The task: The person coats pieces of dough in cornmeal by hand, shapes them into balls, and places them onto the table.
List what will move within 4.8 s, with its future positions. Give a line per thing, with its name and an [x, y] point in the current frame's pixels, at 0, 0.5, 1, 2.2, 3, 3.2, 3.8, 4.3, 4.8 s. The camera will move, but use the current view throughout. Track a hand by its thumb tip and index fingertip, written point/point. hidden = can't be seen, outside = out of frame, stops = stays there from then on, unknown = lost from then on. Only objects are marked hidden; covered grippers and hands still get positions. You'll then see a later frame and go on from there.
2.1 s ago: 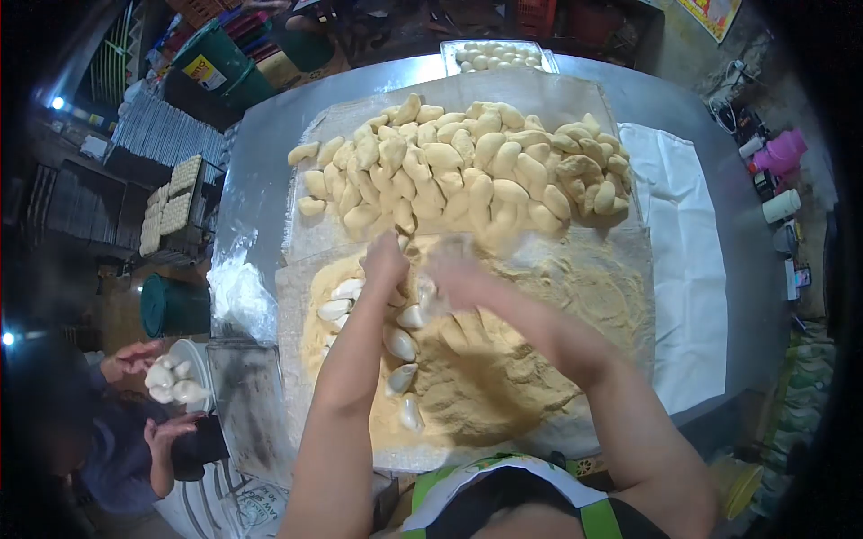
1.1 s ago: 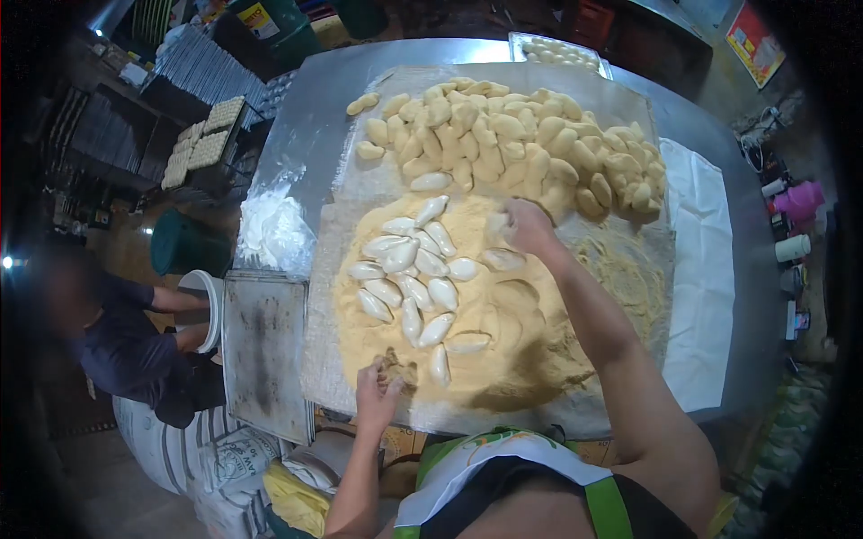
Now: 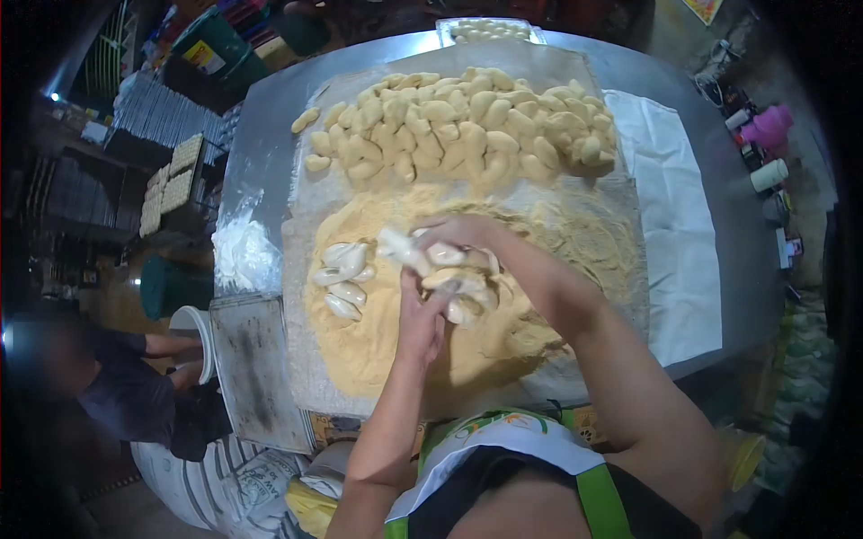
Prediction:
bunch of oval dough pieces: [448, 274] [493, 260] [492, 263] [560, 277] [560, 266] [558, 260] [611, 144] [588, 145] [596, 138]
heap of yellow cornmeal: [431, 317] [457, 299] [459, 295] [489, 308] [489, 308] [489, 308] [489, 308] [489, 308] [476, 305]
left hand: [448, 287]/[413, 256] [487, 262]/[443, 228] [500, 273]/[469, 232] [555, 269]/[560, 227] [562, 291]/[579, 243] [573, 272]/[585, 236] [645, 146]/[645, 125] [609, 199]/[609, 150] [464, 323]/[441, 288]
right hand: [421, 249]/[413, 236] [497, 225]/[498, 221] [494, 223]/[505, 224] [618, 284]/[630, 267] [590, 295]/[606, 250] [596, 275]/[600, 236] [648, 150]/[650, 130] [633, 140]/[645, 129] [507, 247]/[514, 222]

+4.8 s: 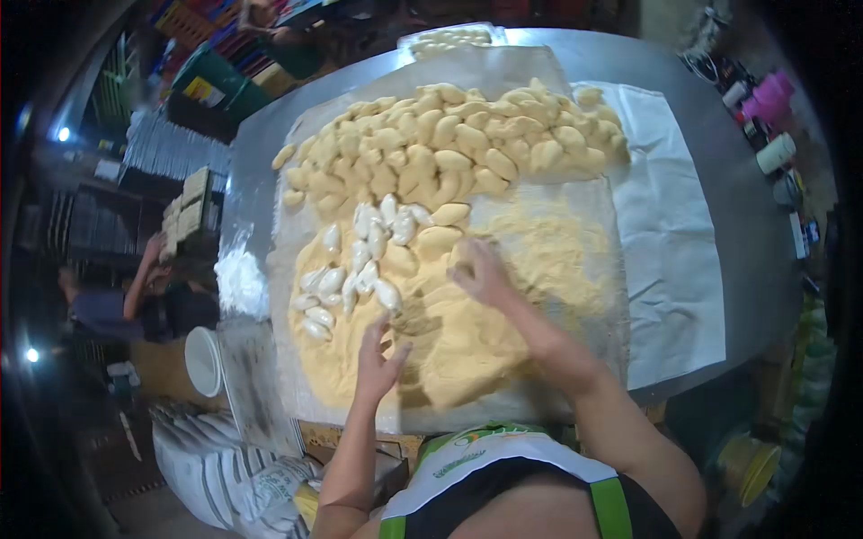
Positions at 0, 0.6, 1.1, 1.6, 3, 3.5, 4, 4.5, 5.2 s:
bunch of oval dough pieces: [359, 263] [359, 263] [350, 291] [340, 305] [456, 269] [462, 248] [471, 266] [509, 278] [506, 259]
heap of yellow cornmeal: [445, 323] [417, 315] stops
left hand: [408, 346]/[386, 313] [317, 367]/[299, 348] [307, 360]/[295, 344] [309, 317]/[305, 306] [451, 343]/[431, 289] [426, 239]/[415, 229] [481, 260]/[483, 221] [485, 293]/[486, 244] [504, 290]/[501, 222]
right hand: [453, 270]/[461, 243] [366, 221]/[383, 207] [340, 246]/[353, 232] [287, 299]/[304, 283] [479, 346]/[500, 292] [490, 295]/[518, 249] [480, 225]/[494, 212] [531, 342]/[556, 284] [547, 279]/[539, 224]

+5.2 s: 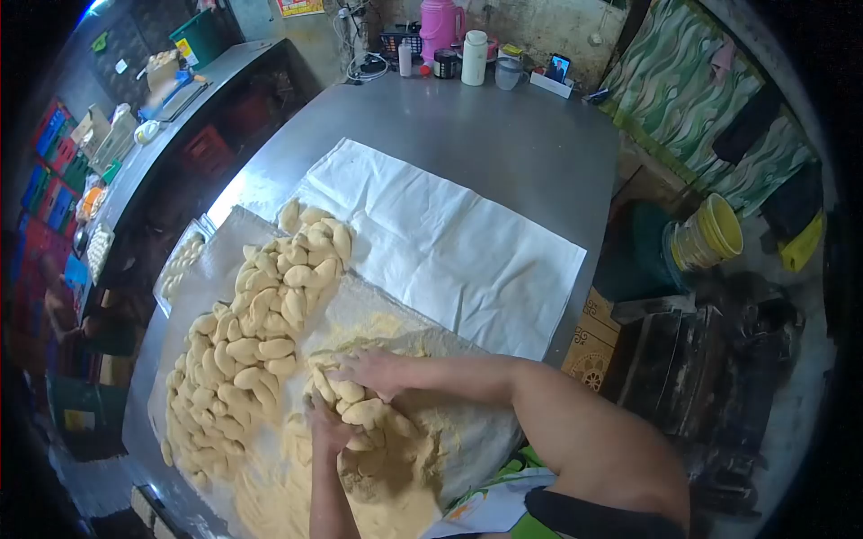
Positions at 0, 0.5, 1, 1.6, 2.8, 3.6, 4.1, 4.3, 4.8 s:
bunch of oval dough pieces: [351, 398] [328, 358] [272, 325] [256, 318] stops
small handful of coated dough pieces: hidden hidden [362, 448] [362, 448] [296, 373] hidden hidden hidden hidden
heap of yellow cornmeal: [357, 465] [357, 465] [357, 465] [358, 470] [330, 460] [330, 460] [327, 505] [322, 514] [330, 511]
left hand: [364, 426]/[314, 387] [288, 395]/[261, 359] [244, 360]/[212, 330] [318, 450]/[299, 426] [304, 391]/[285, 363] [306, 459]/[273, 436] outside outside outside
right hand: [380, 391]/[331, 369] [300, 380]/[272, 344] [236, 322]/[215, 294] [414, 392]/[406, 368] [308, 390]/[290, 359] [288, 314]/[278, 283] [290, 450]/[271, 425] [272, 499]/[250, 478] [334, 497]/[307, 472]

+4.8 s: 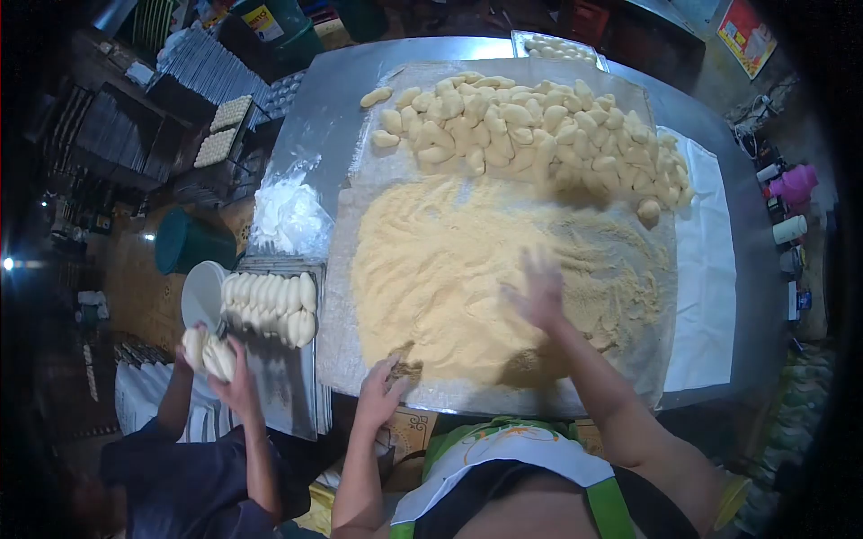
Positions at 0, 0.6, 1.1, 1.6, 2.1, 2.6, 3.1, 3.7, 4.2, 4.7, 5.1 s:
single coated dough piece: [649, 212] [649, 212] [649, 212] [647, 212] [672, 193] hidden hidden hidden hidden hidden hidden
heap of yellow cornmeal: [465, 290] [496, 272] [501, 280] [487, 278] [487, 278] [487, 278] [485, 284] [519, 274] stops
left hand: [403, 380]/[396, 354] [455, 372]/[448, 341] [528, 345]/[531, 326] [494, 365]/[482, 340] [511, 347]/[501, 325] [620, 288]/[616, 265] [528, 308]/[516, 263] [396, 320]/[390, 300] [455, 354]/[444, 330] [460, 351]/[455, 329] [451, 334]/[450, 315]
right hand: [507, 287]/[527, 249] [502, 333]/[501, 292] [599, 310]/[609, 281] [646, 226]/[652, 213] [668, 189]/[677, 176] [586, 257]/[570, 242] [625, 287]/[609, 266] [594, 364]/[602, 367] stops

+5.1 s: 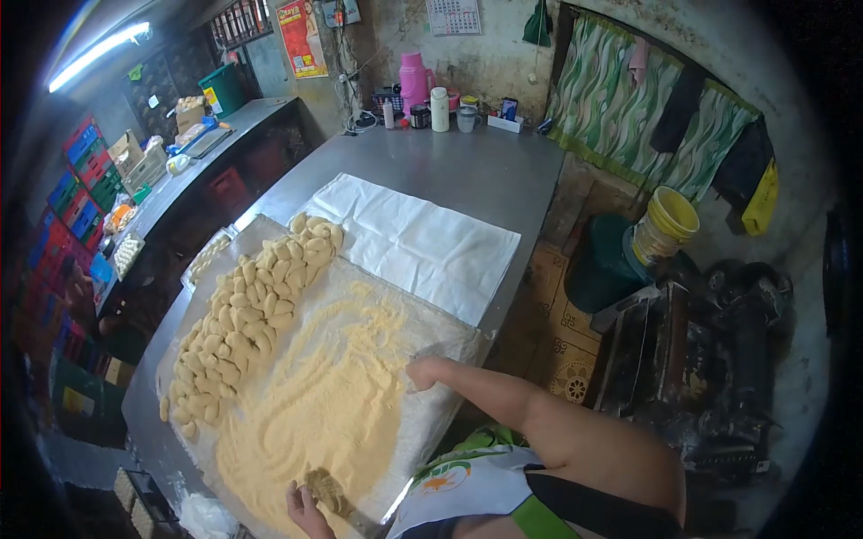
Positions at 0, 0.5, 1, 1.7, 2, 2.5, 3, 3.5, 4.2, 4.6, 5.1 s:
left hand: [304, 489]/[294, 481] [302, 496]/[292, 488] [307, 489]/[297, 481] [307, 486]/[297, 477] [309, 490]/[298, 481] [313, 490]/[303, 483] [315, 488]/[304, 480] [309, 486]/[300, 478] [305, 490]/[297, 484] [322, 510]/[311, 507] [296, 527]/[286, 522]
right hand: [407, 397]/[420, 381] [406, 397]/[417, 380] [409, 396]/[415, 381] [409, 396]/[417, 383] [409, 396]/[416, 383] [409, 396]/[412, 385] [409, 394]/[410, 384] [408, 395]/[417, 382] [414, 393]/[420, 378] [363, 407]/[362, 392] [261, 401]/[252, 377]

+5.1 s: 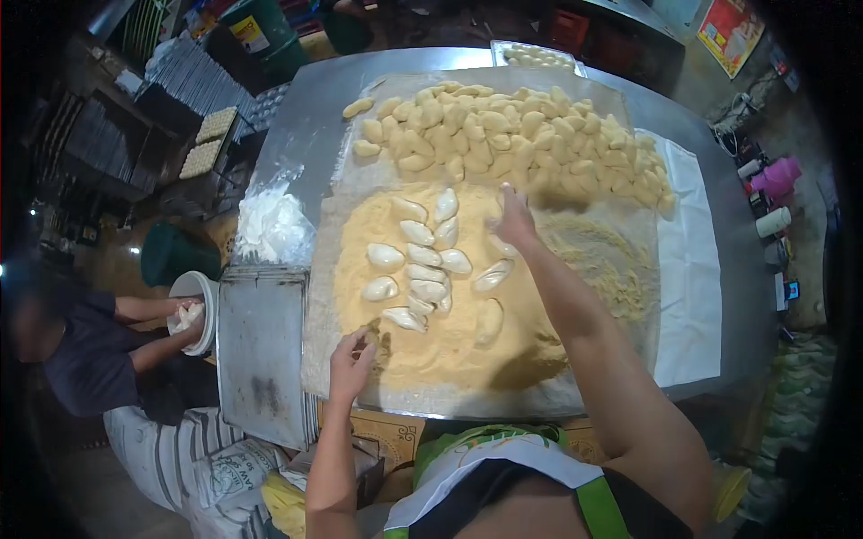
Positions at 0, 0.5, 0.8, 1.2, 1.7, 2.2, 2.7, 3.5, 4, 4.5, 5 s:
bunch of oval dough pieces: [429, 263] [421, 269] [437, 279] [472, 267] [554, 271] [582, 265] [586, 249] [594, 267] [603, 253] [674, 195] [662, 185]
left hand: [372, 347]/[366, 330] [386, 310]/[374, 303] [415, 274]/[393, 255] [486, 284]/[444, 267] [574, 305]/[542, 259] [591, 291]/[575, 247] [588, 266]/[581, 229] [577, 296]/[591, 249] [599, 256]/[611, 219] [684, 202]/[684, 176] [614, 213]/[621, 191]
right hand: [485, 219]/[503, 193] [397, 214]/[406, 195] [383, 257]/[393, 252] [464, 256]/[457, 245] [573, 260]/[573, 242] [596, 302]/[619, 261] [610, 268]/[619, 254] [604, 326]/[623, 293] [629, 277]/[639, 229] [679, 208]/[691, 189] [676, 206]/[684, 200]

